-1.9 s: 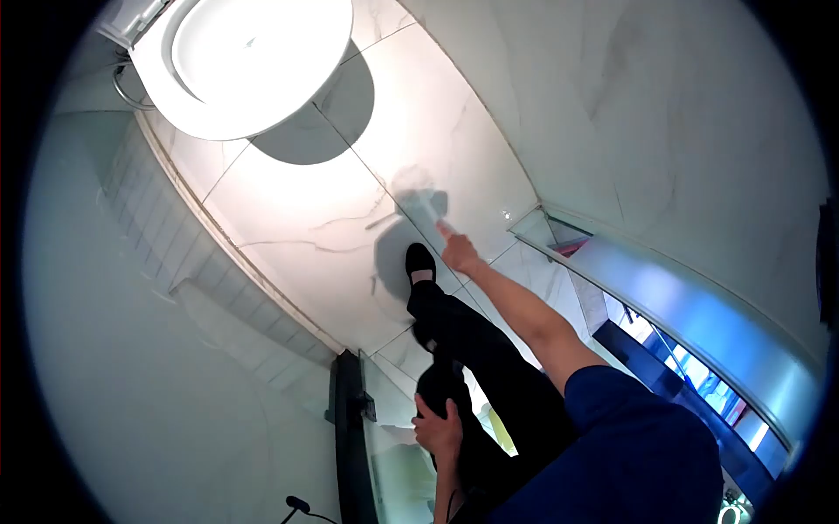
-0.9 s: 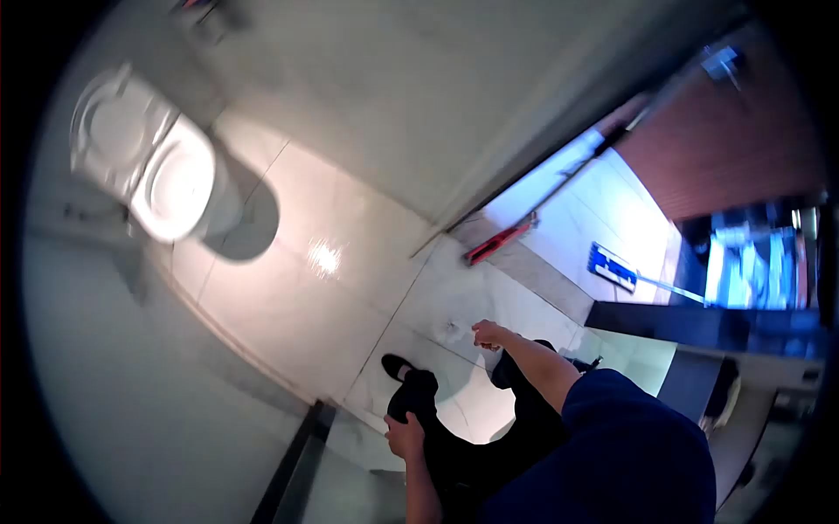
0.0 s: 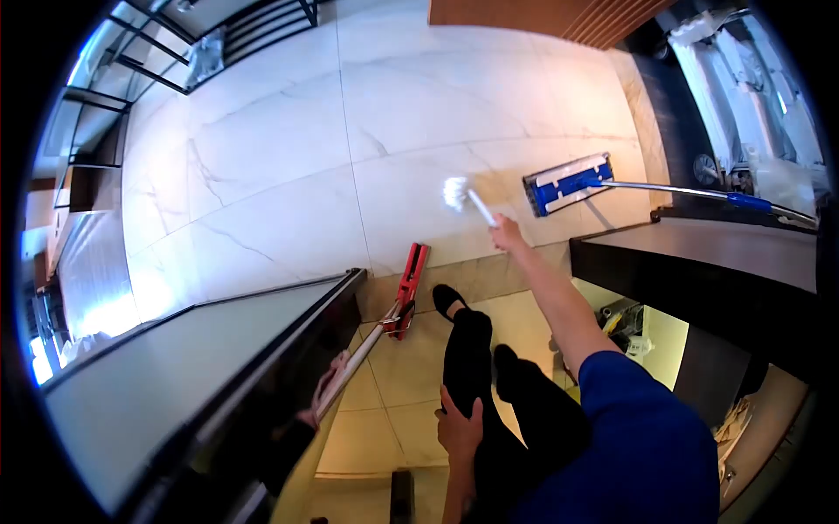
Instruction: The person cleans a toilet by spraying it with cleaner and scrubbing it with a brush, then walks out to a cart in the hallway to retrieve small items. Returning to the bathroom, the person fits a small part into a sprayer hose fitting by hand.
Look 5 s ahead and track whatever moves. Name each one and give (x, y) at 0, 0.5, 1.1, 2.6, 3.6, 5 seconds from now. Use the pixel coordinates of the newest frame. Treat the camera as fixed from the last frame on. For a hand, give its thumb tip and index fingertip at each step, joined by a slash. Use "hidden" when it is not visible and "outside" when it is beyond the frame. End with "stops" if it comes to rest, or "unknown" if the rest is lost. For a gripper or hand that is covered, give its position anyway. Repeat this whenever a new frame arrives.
white toilet brush: (472, 199) (491, 185) (501, 154) (523, 78) (424, 145) (460, 440)
left hand: (482, 401)/(441, 389) (463, 368)/(427, 355) (464, 321)/(427, 312) (482, 290)/(445, 285) (474, 360)/(442, 355) (468, 507)/(464, 504)
right hand: (489, 228)/(489, 218) (514, 212)/(512, 204) (534, 186)/(525, 174) (557, 103)/(552, 92) (509, 186)/(489, 180) (506, 441)/(494, 419)

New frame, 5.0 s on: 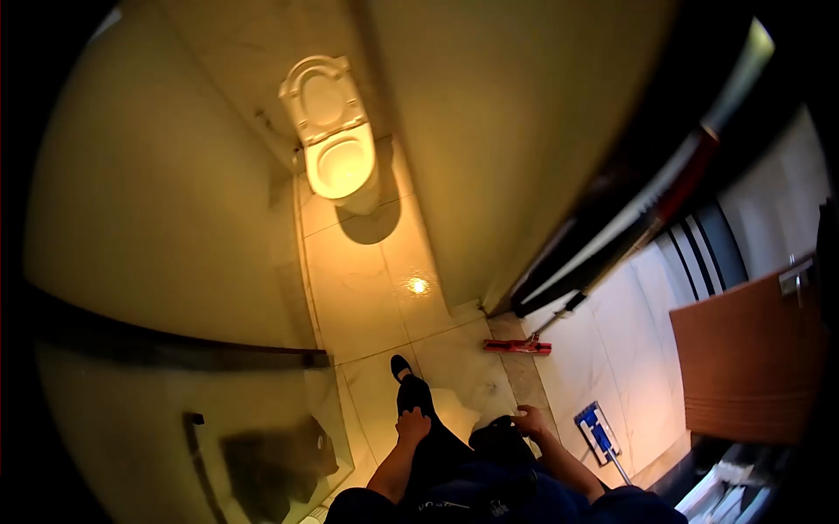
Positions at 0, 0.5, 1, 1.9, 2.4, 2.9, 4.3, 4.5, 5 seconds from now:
white toilet brush: (496, 393) (342, 210) (331, 160) (338, 147) (342, 164) (342, 167) (344, 139) (333, 166) (346, 156)
left hand: (426, 415)/(419, 413) (329, 372)/(329, 371) (298, 259)/(292, 269) (278, 95)/(277, 91) (302, 72)/(309, 74) stops
right hand: (510, 419)/(515, 409) (356, 246)/(366, 237) (333, 169)/(342, 168) (336, 159)/(340, 153) (331, 174)/(341, 173) (334, 179)/(340, 174) (332, 154)/(340, 147) (335, 169)/(339, 166) (342, 165)/(347, 162)

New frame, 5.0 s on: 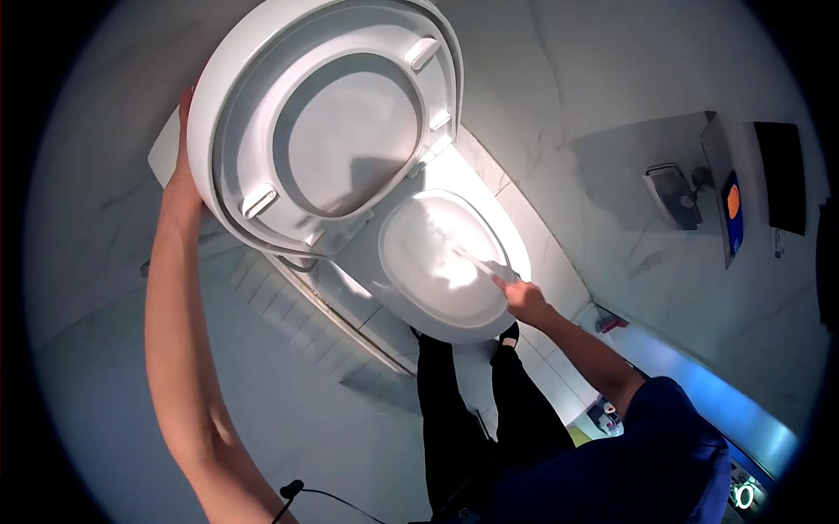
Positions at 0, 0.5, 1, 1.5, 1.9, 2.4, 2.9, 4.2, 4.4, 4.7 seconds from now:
white toilet brush: (467, 257) (480, 230) (459, 278) (430, 328) (477, 355) (441, 265) (387, 268) (353, 269) (415, 291) (438, 264)
left hand: (202, 82)/(227, 69) (378, 382)/(373, 375) (499, 429)/(455, 427) (487, 427)/(450, 425) (488, 428)/(456, 428) stops
right hand: (505, 302)/(492, 279) (552, 280)/(532, 257) (505, 312)/(493, 289) (484, 368)/(473, 344) (535, 394)/(524, 377) (473, 286)/(456, 269) (502, 287)/(463, 285) (479, 318)/(452, 310) (498, 329)/(476, 313) (460, 286)/(453, 270)

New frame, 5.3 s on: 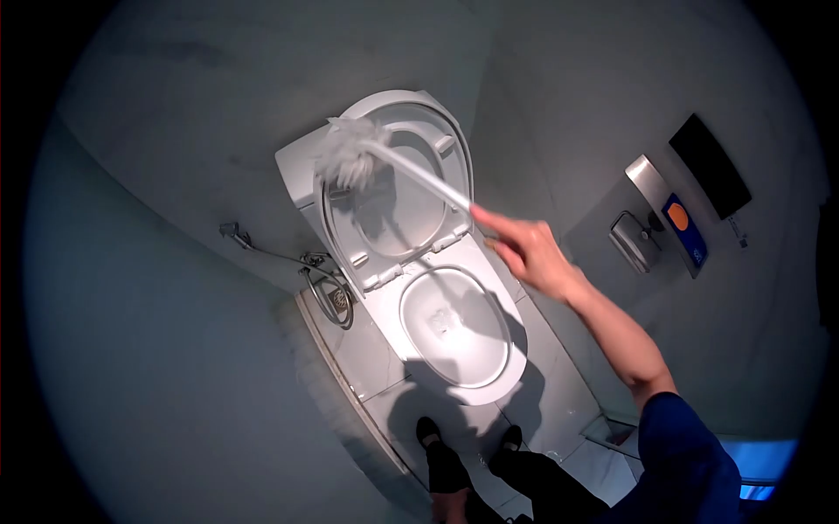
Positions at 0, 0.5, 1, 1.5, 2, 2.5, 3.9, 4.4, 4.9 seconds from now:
white toilet brush: (391, 161) (481, 228) (484, 350) (463, 332) (545, 247) (387, 249) (447, 329) (459, 341) (500, 277)
white toilet lid: (399, 190) (399, 190) (399, 190) (404, 192) (462, 308) (451, 319) (395, 188) stops
white toilet seat: (345, 216) (345, 216) (345, 216) (371, 198) hidden hidden (404, 327) stops
left hand: (469, 488)/(432, 497) (475, 490)/(438, 499) (423, 418)/(394, 412) (377, 171)/(357, 153) (474, 358)/(482, 334) (473, 370)/(486, 355) (345, 143)/(334, 156) (346, 145)/(334, 154) (385, 401)/(368, 396)
right hand: (504, 248)/(486, 211) (509, 298)/(510, 272) (509, 380)/(499, 365) (494, 373)/(485, 356) (581, 311)/(578, 289) (440, 272)/(426, 257) (464, 366)/(463, 357) (489, 385)/(484, 361) (522, 342)/(519, 311)

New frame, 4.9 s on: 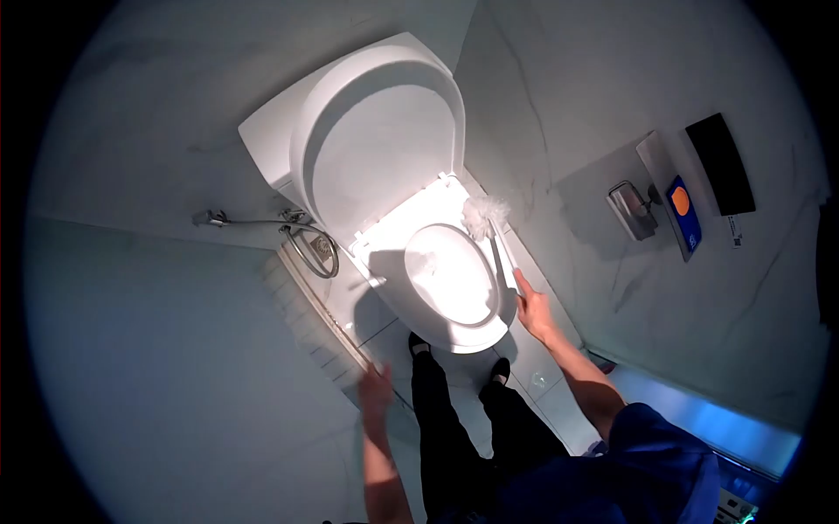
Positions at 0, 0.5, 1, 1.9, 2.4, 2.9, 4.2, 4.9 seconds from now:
white toilet brush: (496, 236) (434, 276) (405, 256) (454, 311) (395, 161) (481, 215) (538, 327) (602, 488)
white toilet seat: (392, 282) (392, 282) (392, 282) (392, 282) (392, 282) (395, 280) (333, 168) (333, 168)
left hand: (391, 368)/(374, 362) (468, 435)/(433, 419) (479, 441)/(444, 432) (478, 416)/(450, 398) (471, 373)/(465, 368) (462, 351)/(452, 331) (334, 128)/(307, 104) (589, 436)/(587, 425)
right hand: (518, 301)/(515, 272) (449, 301)/(448, 284) (445, 303)/(434, 278) (477, 334)/(472, 314) (468, 273)/(461, 240) (515, 286)/(515, 259) (531, 379)/(533, 353) (595, 489)/(589, 490)

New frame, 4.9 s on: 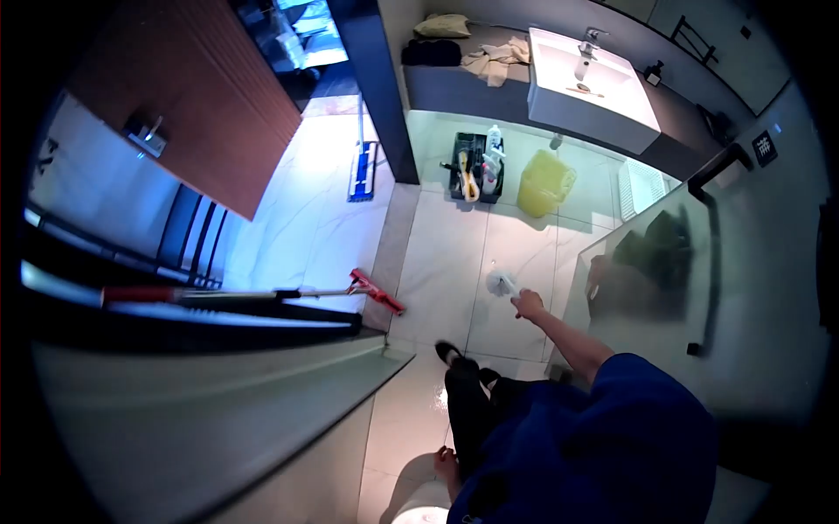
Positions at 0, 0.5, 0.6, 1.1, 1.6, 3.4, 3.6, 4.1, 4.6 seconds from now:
white toilet brush: (505, 286) (460, 151) (458, 135) (449, 125) (441, 131) hidden hidden hidden hidden
red sponge mop: (269, 295) (269, 295) (269, 295) (269, 295) (296, 295) outside outside outside (445, 520)
left hand: (450, 446)/(441, 444) (415, 344)/(414, 346) (410, 327)/(410, 330) (448, 299)/(449, 302) (275, 287)/(266, 304) outside outside outside outside
right hand: (510, 301)/(516, 301) (490, 168)/(490, 170) (482, 150)/(484, 151) (465, 126)/(464, 118) (499, 185)/(495, 176) outside outside outside outside

